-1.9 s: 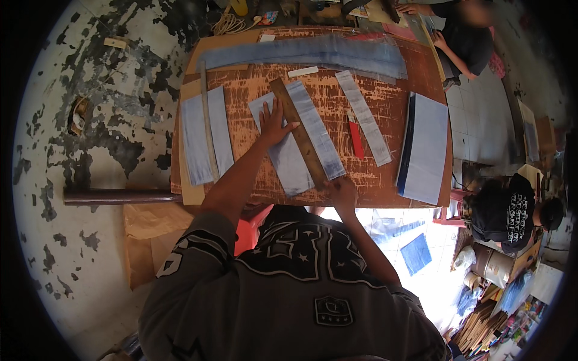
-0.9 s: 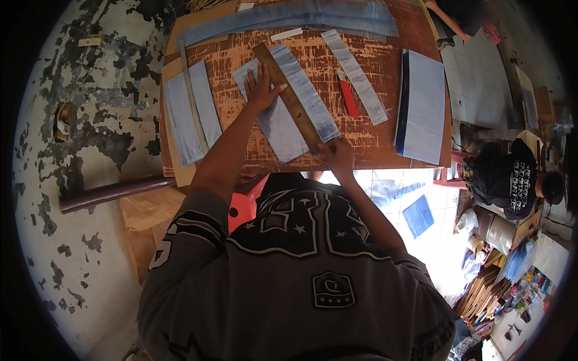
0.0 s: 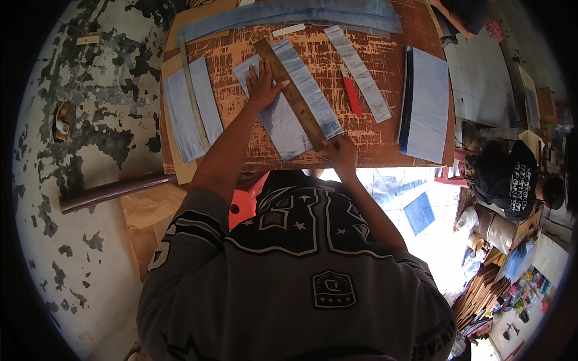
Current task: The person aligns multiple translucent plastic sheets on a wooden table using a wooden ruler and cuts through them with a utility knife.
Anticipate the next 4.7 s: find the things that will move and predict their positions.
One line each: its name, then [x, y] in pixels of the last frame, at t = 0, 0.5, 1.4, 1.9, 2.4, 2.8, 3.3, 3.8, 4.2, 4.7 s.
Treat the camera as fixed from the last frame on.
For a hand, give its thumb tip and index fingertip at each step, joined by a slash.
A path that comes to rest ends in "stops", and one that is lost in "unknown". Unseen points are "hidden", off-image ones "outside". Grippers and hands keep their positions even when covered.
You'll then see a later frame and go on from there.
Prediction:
red utility knife: [351, 94] [351, 94] [351, 94] [351, 94] [351, 94] [351, 94] [351, 94] [351, 88] [343, 83] [341, 81]
right hand: [325, 143]/[333, 146] [324, 143]/[333, 144] [324, 145]/[332, 147] [323, 144]/[331, 146] [322, 142]/[332, 145] [331, 146]/[335, 143] [336, 121]/[330, 134] [349, 102]/[360, 96] [341, 91]/[352, 85] [341, 89]/[350, 84]

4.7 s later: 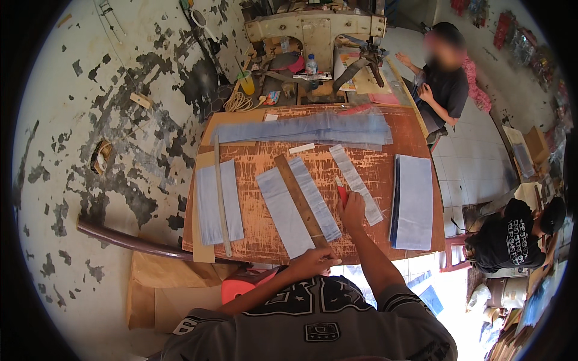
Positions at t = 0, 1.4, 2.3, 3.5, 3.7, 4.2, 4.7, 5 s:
left hand: [336, 263]/[336, 262] [314, 236]/[312, 235] [293, 231]/[291, 231] [306, 200]/[294, 186] [307, 208]/[297, 193] [304, 214]/[301, 197] [304, 213]/[302, 197] [304, 208]/[302, 197]

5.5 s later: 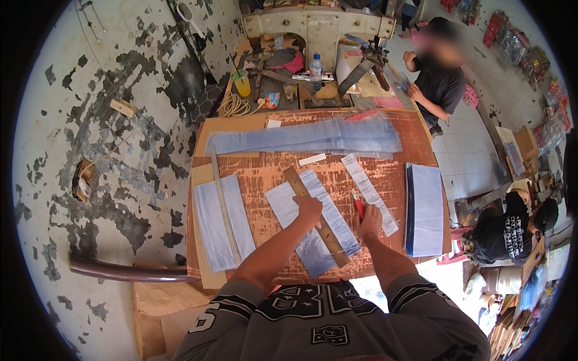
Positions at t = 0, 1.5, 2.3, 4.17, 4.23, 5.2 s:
left hand: [313, 214]/[311, 209] [313, 225]/[310, 208] [313, 225]/[309, 206] outside outside outside

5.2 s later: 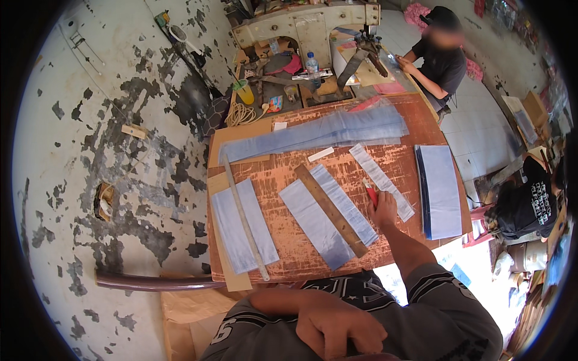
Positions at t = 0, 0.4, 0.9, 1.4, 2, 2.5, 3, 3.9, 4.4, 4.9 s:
left hand: outside [297, 360]/outside [302, 317]/[325, 313] [303, 306]/[290, 306] [279, 316]/[281, 312] [281, 319]/[285, 319] [285, 259]/[289, 264] [302, 232]/[303, 234] [298, 227]/[296, 225] [300, 229]/[298, 226]

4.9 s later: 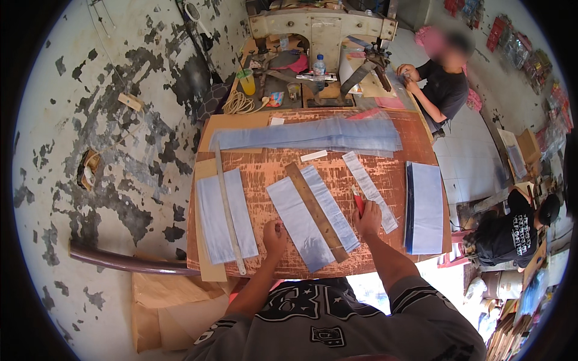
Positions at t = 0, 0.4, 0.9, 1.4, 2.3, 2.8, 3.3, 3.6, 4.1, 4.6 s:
red utility knife: [359, 202] [357, 202] [357, 203] [357, 202] [358, 202] [370, 204] [359, 244] [349, 252] stops
left hand: [282, 227]/[280, 223] [282, 229]/[280, 223] [281, 228]/[280, 223] [280, 227]/[280, 223] [279, 223]/[279, 222] [314, 213]/[299, 197] [318, 222]/[299, 190] stops
right hand: [358, 210]/[365, 204] [358, 210]/[365, 204] [358, 210]/[365, 204] [358, 209]/[364, 204] [357, 209]/[364, 204] [368, 212]/[370, 209] [354, 250]/[356, 245] [344, 257]/[350, 256] stops

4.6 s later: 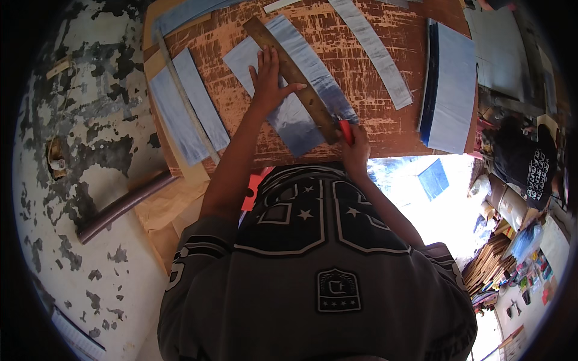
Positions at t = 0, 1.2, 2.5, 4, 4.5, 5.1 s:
red utility knife: [346, 130] [347, 130] [355, 127] [382, 113] [364, 95] [360, 91]
right hand: [339, 132]/[346, 127] [341, 132]/[349, 125] [349, 131]/[357, 132] [374, 113]/[381, 112] [357, 101]/[362, 97] [353, 94]/[358, 90]

